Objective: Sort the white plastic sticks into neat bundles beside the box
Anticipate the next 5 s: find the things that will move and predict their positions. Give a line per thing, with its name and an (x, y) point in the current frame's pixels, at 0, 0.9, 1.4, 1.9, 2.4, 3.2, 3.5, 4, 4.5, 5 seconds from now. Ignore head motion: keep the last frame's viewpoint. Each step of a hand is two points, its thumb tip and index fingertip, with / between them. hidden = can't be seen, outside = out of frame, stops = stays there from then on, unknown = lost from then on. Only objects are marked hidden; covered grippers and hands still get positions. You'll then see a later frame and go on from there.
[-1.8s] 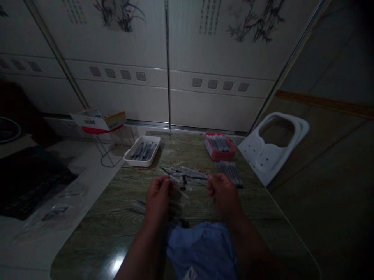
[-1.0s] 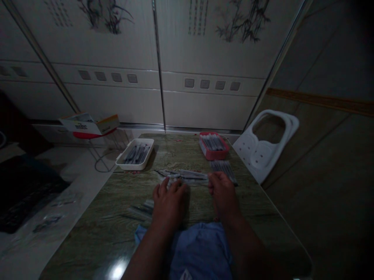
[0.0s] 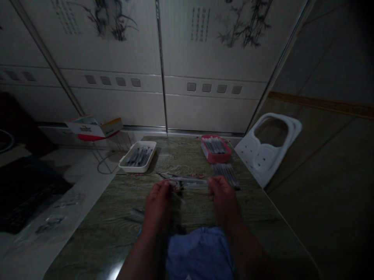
clear pen with black ink refill: (200, 181) (184, 187) (181, 194) (181, 194) (182, 195) (235, 175) stops
left hand: (168, 182)/(170, 182) (169, 183)/(168, 178) (169, 183)/(169, 180) (170, 184)/(170, 179) (168, 181)/(166, 176) (167, 180)/(165, 178) (166, 180)/(165, 178) (162, 180)/(161, 178) (151, 180)/(149, 179) (141, 182)/(139, 181)
right hand: (210, 179)/(210, 185) (196, 189)/(197, 189) (187, 200)/(182, 195) (188, 200)/(183, 196) (193, 200)/(191, 206) (238, 178)/(238, 182) (236, 179)/(235, 181) (237, 179)/(234, 179) (217, 180)/(216, 181) (203, 190)/(200, 188)

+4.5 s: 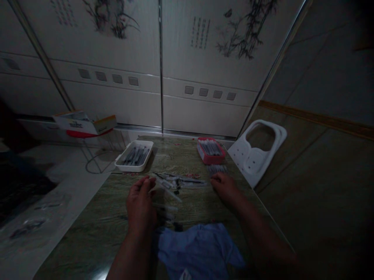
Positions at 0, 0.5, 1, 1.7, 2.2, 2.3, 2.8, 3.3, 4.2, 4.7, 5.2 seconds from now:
translucent white pen barrel: (173, 195) (173, 195) (173, 195) (171, 191) (167, 187) (166, 187) (143, 177) (147, 177) (150, 177) (151, 179) (156, 182)
thin black ink refill: hidden hidden hidden hidden hidden hidden hidden (164, 208) (172, 190) (170, 193) (172, 188)
left hand: (150, 179)/(148, 178) (140, 181)/(138, 179) (133, 182)/(132, 180) (138, 182)/(136, 181) (162, 182)/(162, 179) (161, 182)/(163, 182) (131, 179)/(134, 178) (139, 180)/(141, 177) (154, 182)/(151, 176) (156, 183)/(151, 180) (162, 184)/(159, 184)
right hand: (212, 180)/(211, 181) (199, 189)/(196, 188) (189, 191)/(185, 190) (180, 200)/(182, 201) (174, 203)/(178, 204) (175, 202)/(178, 203) (165, 218)/(164, 217) (174, 212)/(175, 209) (185, 205)/(185, 206) (180, 205)/(180, 207) (181, 187)/(181, 185)

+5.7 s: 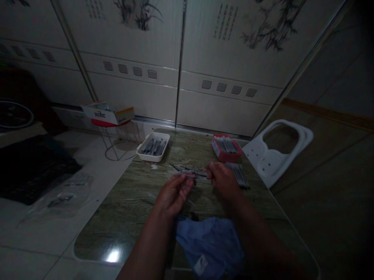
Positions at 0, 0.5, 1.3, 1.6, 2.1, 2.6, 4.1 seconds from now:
translucent white pen barrel: (180, 176) (176, 173) (180, 174) (182, 175) (187, 177) (190, 178) (190, 178)
thin black ink refill: (193, 176) (179, 173) hidden hidden hidden hidden hidden
left hand: (187, 176)/(185, 175) (180, 174)/(178, 173) (183, 175)/(181, 174) (186, 176)/(184, 175) (191, 178)/(189, 177) (194, 180)/(191, 178) (199, 179)/(192, 178)
right hand: (210, 164)/(207, 173) (199, 182)/(200, 184) (201, 185)/(202, 185) (206, 184)/(205, 184) (205, 183)/(206, 183) (204, 183)/(205, 184) (206, 182)/(204, 186)

